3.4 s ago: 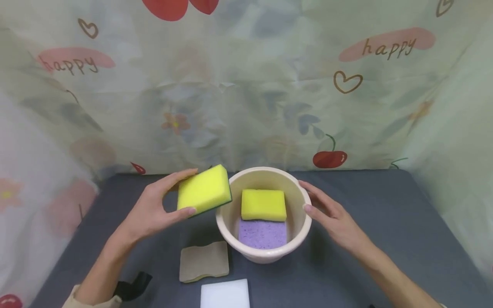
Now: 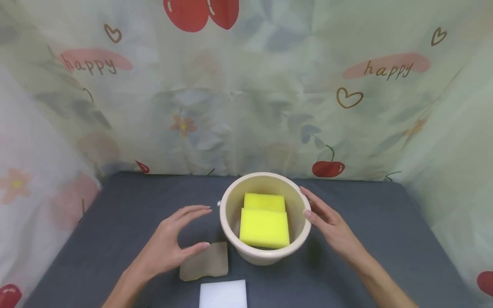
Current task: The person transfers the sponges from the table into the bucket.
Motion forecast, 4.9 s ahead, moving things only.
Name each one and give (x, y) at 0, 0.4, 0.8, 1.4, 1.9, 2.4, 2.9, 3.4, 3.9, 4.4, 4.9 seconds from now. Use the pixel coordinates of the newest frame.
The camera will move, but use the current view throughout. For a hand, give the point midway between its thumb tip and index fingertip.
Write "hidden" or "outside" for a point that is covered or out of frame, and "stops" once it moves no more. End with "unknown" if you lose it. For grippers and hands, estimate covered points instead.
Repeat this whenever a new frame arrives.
wavy gray and yellow sponge: (204, 262) (204, 262) (204, 262) (204, 262) (205, 262) (205, 262) (200, 258) (195, 257) (187, 240) (190, 221) (194, 206)
left hand: (213, 224) (203, 237) (203, 249) (206, 256) (208, 261) (210, 259) (206, 252) (199, 250) (190, 235) (191, 218) (195, 202)

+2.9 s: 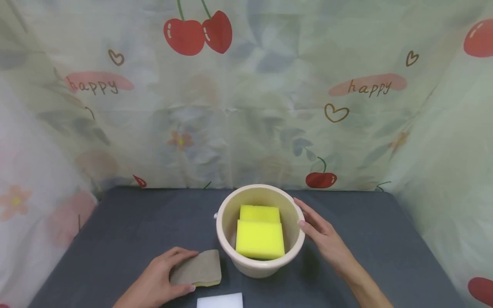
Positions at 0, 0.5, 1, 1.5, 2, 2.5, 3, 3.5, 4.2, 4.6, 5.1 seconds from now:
wavy gray and yellow sponge: (196, 269) (191, 267) (183, 251) (187, 231) (191, 216) (213, 208) (237, 201) (251, 200) (258, 203) (259, 204) (260, 208)
left hand: (203, 264) (195, 261) (187, 246) (188, 228) (192, 213) (214, 203) (236, 197) (250, 197) (257, 199) stops

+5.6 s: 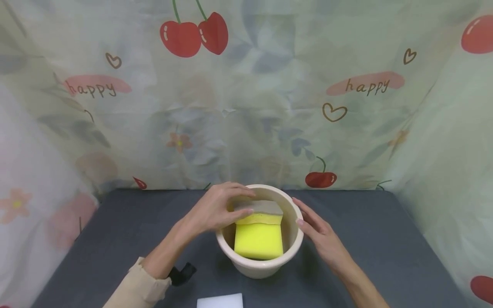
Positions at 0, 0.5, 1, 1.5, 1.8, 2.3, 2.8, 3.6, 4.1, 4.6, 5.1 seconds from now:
white sponge: (220, 302) (220, 302) (220, 302) (220, 302) (220, 302) (220, 302) (220, 302) (225, 303) (226, 302) (234, 301) (238, 284)
left hand: (254, 203) (242, 207) (228, 216) (212, 233) (206, 248) (209, 271) (221, 294) (225, 300) (223, 298) (228, 297) (232, 282)

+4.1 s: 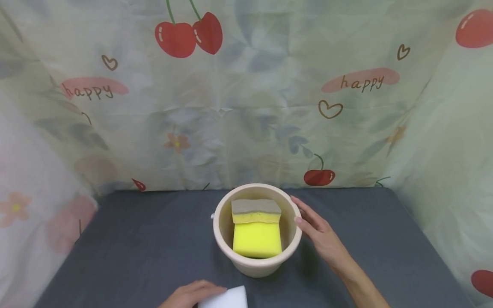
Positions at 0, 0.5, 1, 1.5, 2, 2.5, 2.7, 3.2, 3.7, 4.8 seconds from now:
white sponge: (225, 300) (231, 299) (234, 282) (238, 249) (247, 224) (262, 211) (266, 209) (270, 209) (274, 211) (276, 212)
left hand: (223, 297) (227, 296) (230, 280) (232, 246) (242, 221) (255, 208) (260, 206) (267, 206) (273, 205) (273, 203)

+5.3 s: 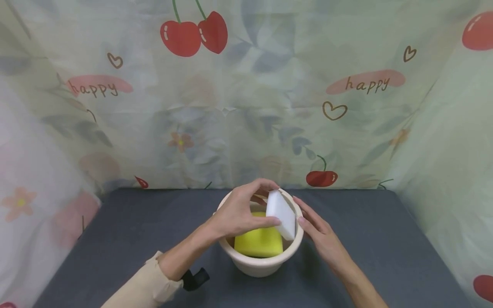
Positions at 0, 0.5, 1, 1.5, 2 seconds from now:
white sponge: (281, 215) (286, 217) (290, 220) stops
left hand: (278, 204) (282, 209) (283, 213) (266, 215) (234, 215)

